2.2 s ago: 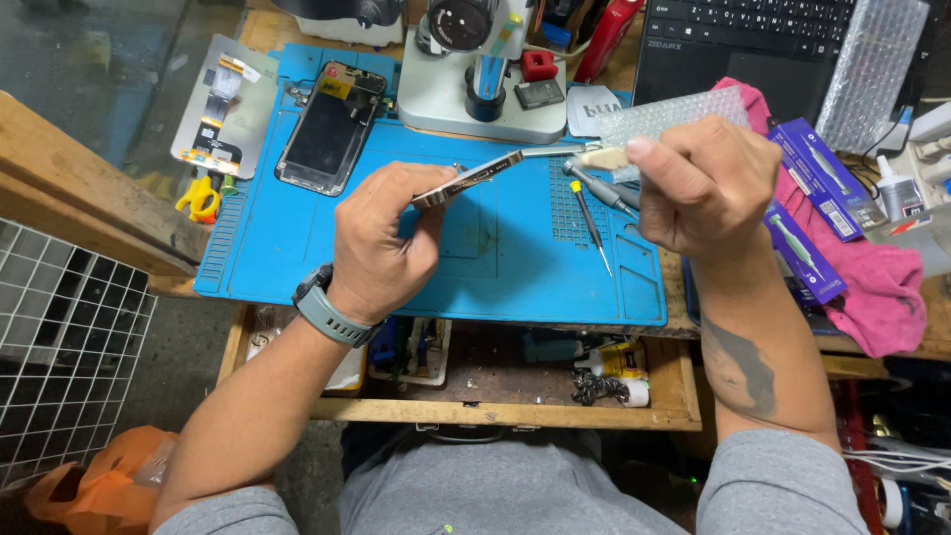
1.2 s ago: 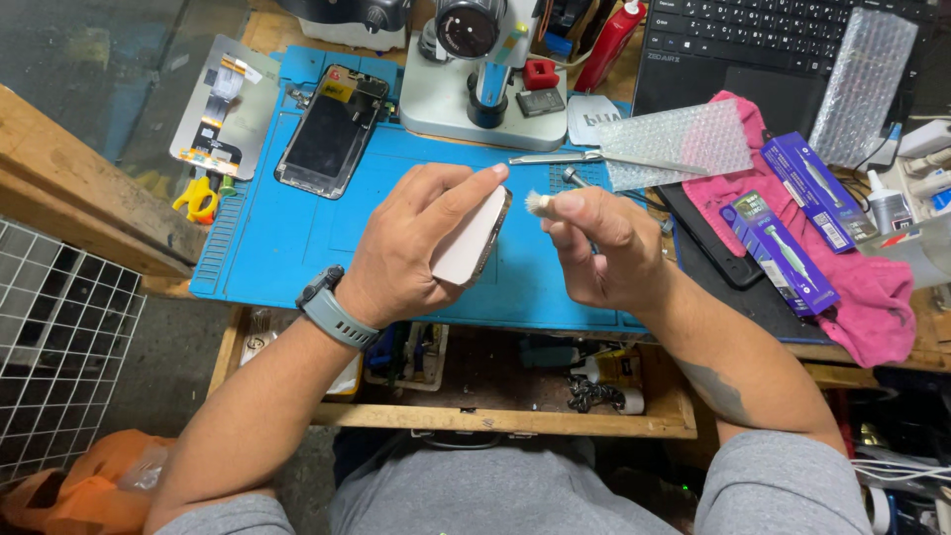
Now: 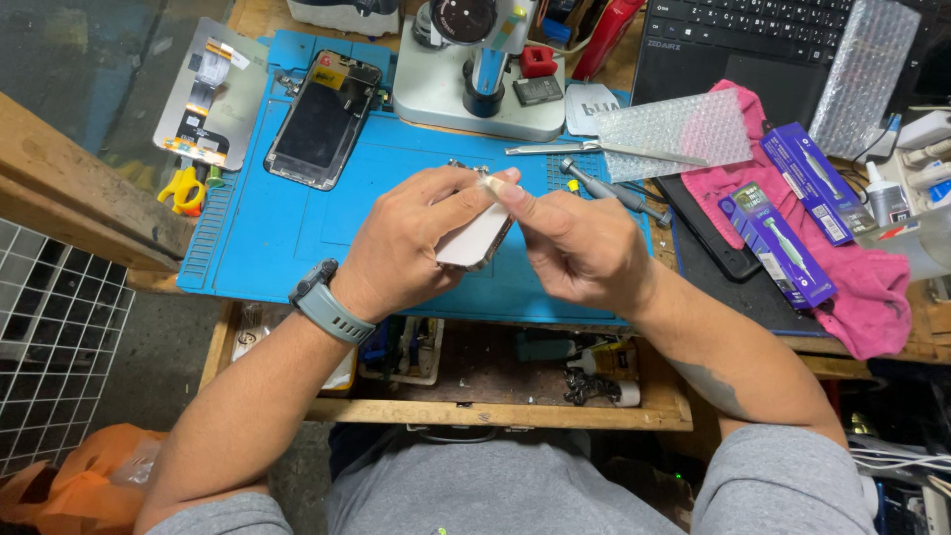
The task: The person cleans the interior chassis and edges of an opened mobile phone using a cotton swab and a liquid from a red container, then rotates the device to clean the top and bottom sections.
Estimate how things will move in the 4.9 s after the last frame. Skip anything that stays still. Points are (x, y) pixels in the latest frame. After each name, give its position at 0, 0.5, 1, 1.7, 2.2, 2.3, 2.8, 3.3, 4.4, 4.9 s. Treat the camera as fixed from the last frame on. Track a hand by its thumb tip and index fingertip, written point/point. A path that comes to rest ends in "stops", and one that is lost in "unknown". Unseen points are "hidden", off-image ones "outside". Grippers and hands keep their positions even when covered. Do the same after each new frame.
opened phone chassis with white back: (475, 233) (470, 225) (473, 221) (471, 221) (469, 216) (471, 221) (473, 216) (475, 216) (468, 212) (434, 205)
cream-colored toothbrush: (532, 213) (543, 208) (551, 196) (554, 214) (525, 215) (561, 226) (526, 241) (527, 239) (558, 220) (636, 133)
left hand: (490, 239)/(513, 169) (485, 230)/(511, 161) (485, 227)/(511, 161) (484, 226)/(511, 159) (486, 226)/(509, 160) (488, 227)/(511, 161) (492, 227)/(512, 159) (495, 230)/(513, 157) (480, 217)/(505, 158) (387, 142)/(473, 153)
right hand: (539, 219)/(514, 183) (542, 220)/(523, 185) (550, 213)/(534, 174) (540, 218)/(524, 182) (537, 223)/(511, 190) (547, 232)/(534, 216) (538, 247)/(515, 216) (531, 243)/(504, 217) (558, 218)/(526, 188) (611, 132)/(626, 110)

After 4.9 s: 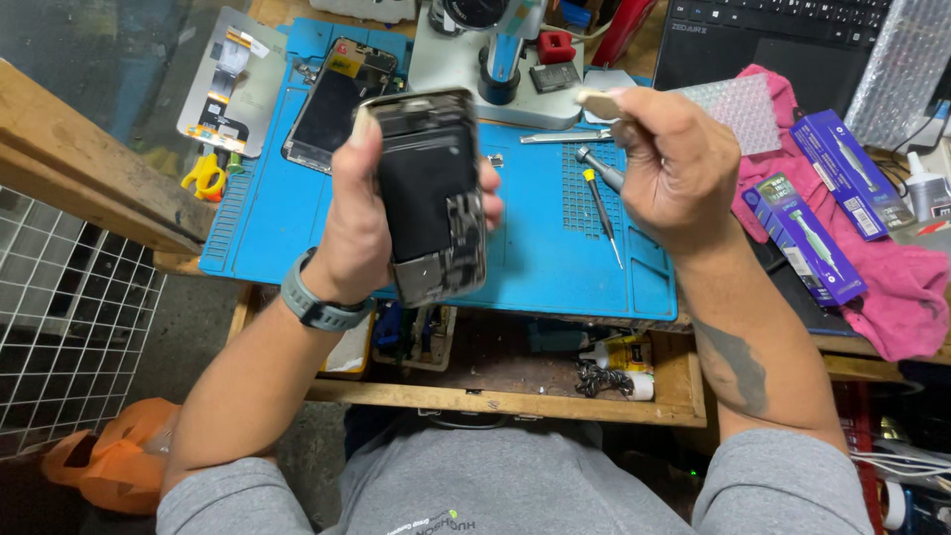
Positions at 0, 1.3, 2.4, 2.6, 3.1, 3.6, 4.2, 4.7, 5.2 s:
opened phone chassis with white back: (429, 193) (451, 216) (437, 237) (442, 239) (444, 239) (495, 241) (491, 242) (491, 243) (498, 248)
cream-colored toothbrush: (642, 114) (634, 82) (581, 180) (579, 185) (604, 148) (569, 185) (629, 162) (556, 188) (617, 138)
left hand: (379, 128)/(470, 139) (475, 187)/(505, 169) (477, 295)/(484, 173) (454, 297)/(464, 156) (420, 285)/(435, 149) (476, 289)/(474, 176) (427, 294)/(440, 148) (424, 295)/(439, 154) (443, 247)/(432, 143)
right hand: (616, 114)/(631, 90) (632, 83)/(624, 72) (552, 196)/(582, 191) (547, 200)/(586, 186) (570, 150)/(600, 146) (546, 189)/(574, 177) (598, 168)/(632, 160) (548, 194)/(566, 186) (595, 152)/(599, 130)

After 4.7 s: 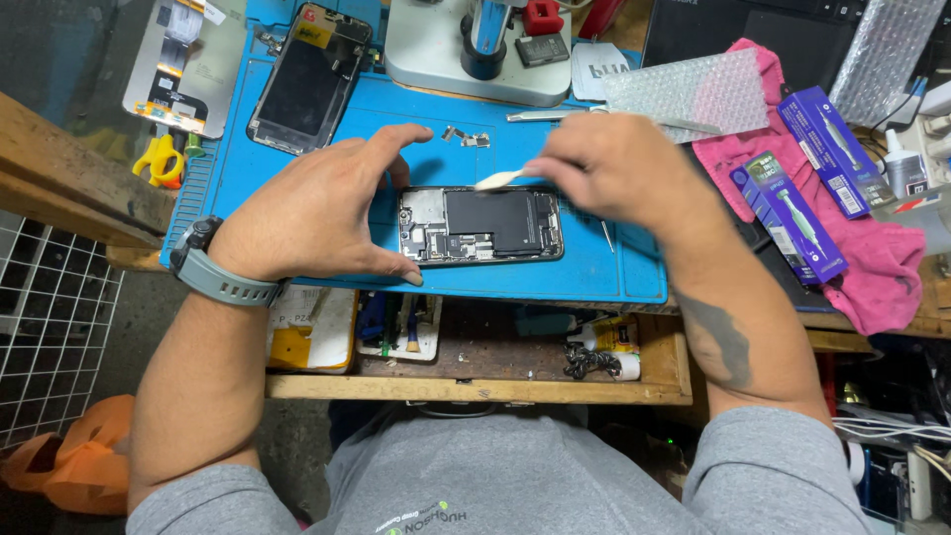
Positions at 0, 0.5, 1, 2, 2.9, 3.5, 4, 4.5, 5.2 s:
cream-colored toothbrush: (547, 166) (609, 114) (609, 118) (692, 17) (703, 11) hidden hidden hidden (725, 34)
left hand: (413, 279)/(425, 130) (431, 228)/(418, 118) (405, 140)/(382, 136) (386, 259)/(366, 158) (396, 254)/(376, 156) (394, 243)/(377, 152) (393, 238)/(376, 150) (389, 234)/(375, 152) (387, 127)/(390, 106)
right hand: (538, 172)/(557, 165) (586, 129)/(591, 105) (590, 126)/(579, 109) (672, 40)/(677, 2) (708, 8)/(683, 26) (728, 10)/(700, 25) (734, 5)/(708, 29) (730, 5)/(697, 23) (704, 23)/(712, 26)

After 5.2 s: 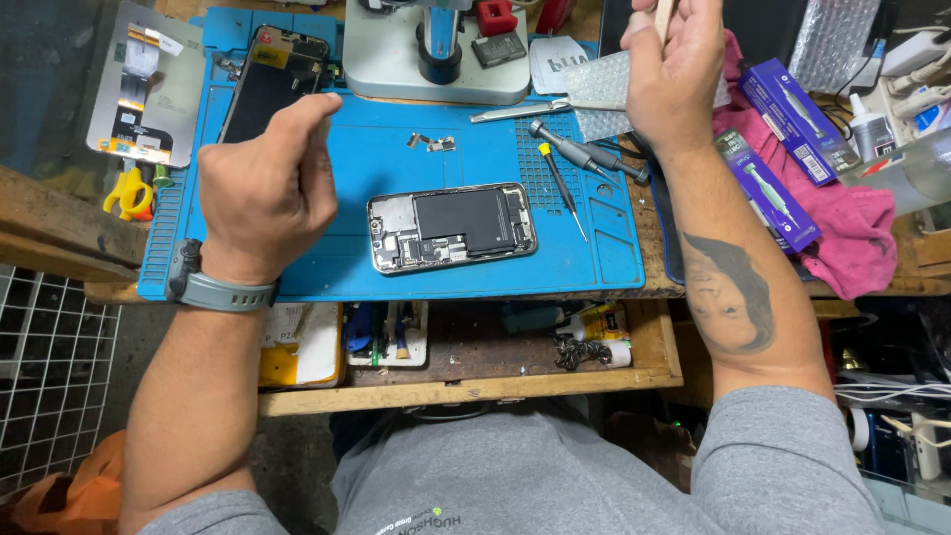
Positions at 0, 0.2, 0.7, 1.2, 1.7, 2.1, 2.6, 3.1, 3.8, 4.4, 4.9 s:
opened phone chassis with white back: (452, 227) (452, 227) (452, 227) (449, 221) (449, 203) (450, 200) (374, 172) (371, 169) (367, 182) (358, 186) (325, 166)
cream-colored toothbrush: (663, 15) (651, 15) (630, 20) (603, 44) (475, 143) (634, 8) (560, 56) (530, 131) (496, 163) (544, 110) (550, 100)
left hand: (330, 138)/(333, 117) (370, 159)/(365, 144) (364, 249)/(352, 146) (393, 276)/(380, 180) (400, 255)/(388, 157) (399, 253)/(383, 153) (359, 238)/(328, 105) (346, 242)/(319, 113) (340, 259)/(326, 124) (324, 241)/(316, 100) (293, 197)/(296, 60)
right hand: (641, 6)/(651, 8) (626, 2)/(640, 20) (638, 41)/(613, 14) (621, 36)/(580, 39) (487, 143)/(491, 121) (652, 21)/(653, 22) (563, 65)/(565, 52) (514, 138)/(550, 123) (486, 192)/(536, 146) (526, 135)/(575, 100) (530, 125)/(560, 97)

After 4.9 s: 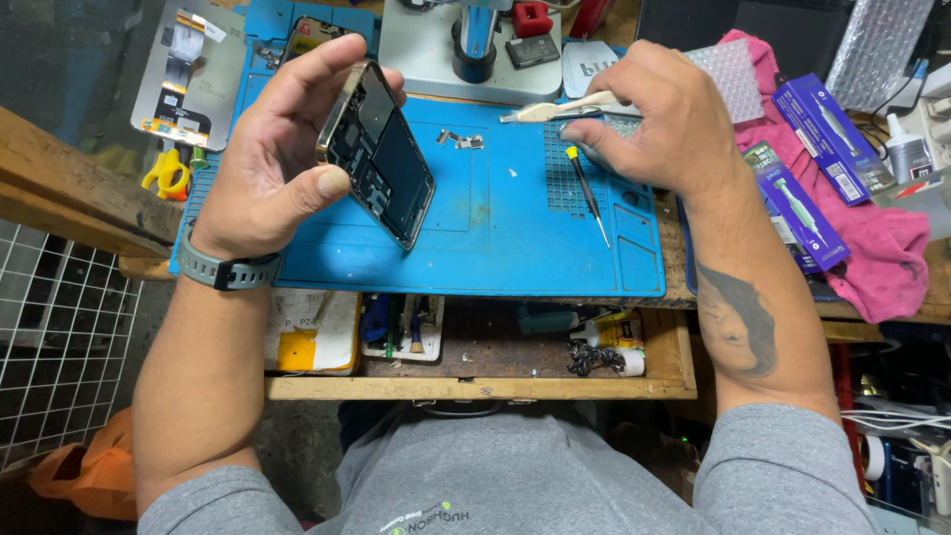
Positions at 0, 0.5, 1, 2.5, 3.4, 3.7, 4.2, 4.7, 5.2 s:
opened phone chassis with white back: (380, 158) (378, 151) (377, 147) (461, 212) (460, 218) (474, 228) stops
cream-colored toothbrush: (594, 106) (521, 186) (617, 88) (622, 85) (619, 95) stops
left hand: (342, 186)/(352, 52) (331, 148)/(357, 54) (377, 166)/(360, 49) (442, 235)/(461, 179) (447, 274)/(449, 174) (456, 274)/(450, 183) (458, 279)/(450, 188) (457, 278)/(452, 189) (461, 276)/(461, 179)
right hand: (571, 130)/(602, 103) (517, 185)/(518, 169) (623, 92)/(630, 93) (651, 74)/(619, 63) (537, 139)/(541, 125) (490, 196)/(496, 174) (471, 215)/(493, 194) (472, 212)/(497, 195) (604, 79)/(584, 72)

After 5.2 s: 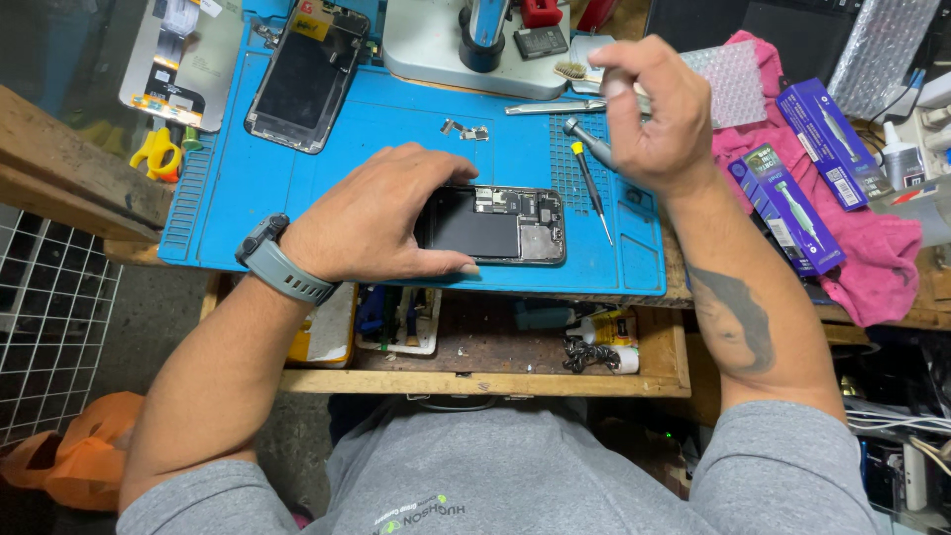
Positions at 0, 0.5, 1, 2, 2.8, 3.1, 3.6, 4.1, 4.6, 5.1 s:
opened phone chassis with white back: (487, 224) (488, 223) (489, 224) (490, 217) (493, 179) stops
left hand: (468, 270)/(471, 172) (470, 273)/(481, 157) (467, 273)/(482, 155) (464, 260)/(467, 170) (456, 225)/(451, 172) (451, 223)/(454, 172) (448, 222)/(451, 173) (449, 222)/(450, 177) (445, 223)/(451, 177) (455, 218)/(452, 157)
right hand: (619, 75)/(599, 67) (621, 80)/(598, 81) (545, 205)/(513, 198) (563, 124)/(558, 108) (560, 137)/(559, 112) (593, 122)/(575, 119) (591, 133)/(580, 130) (572, 151)/(570, 139) (569, 151)/(575, 140) (575, 146)/(580, 140)

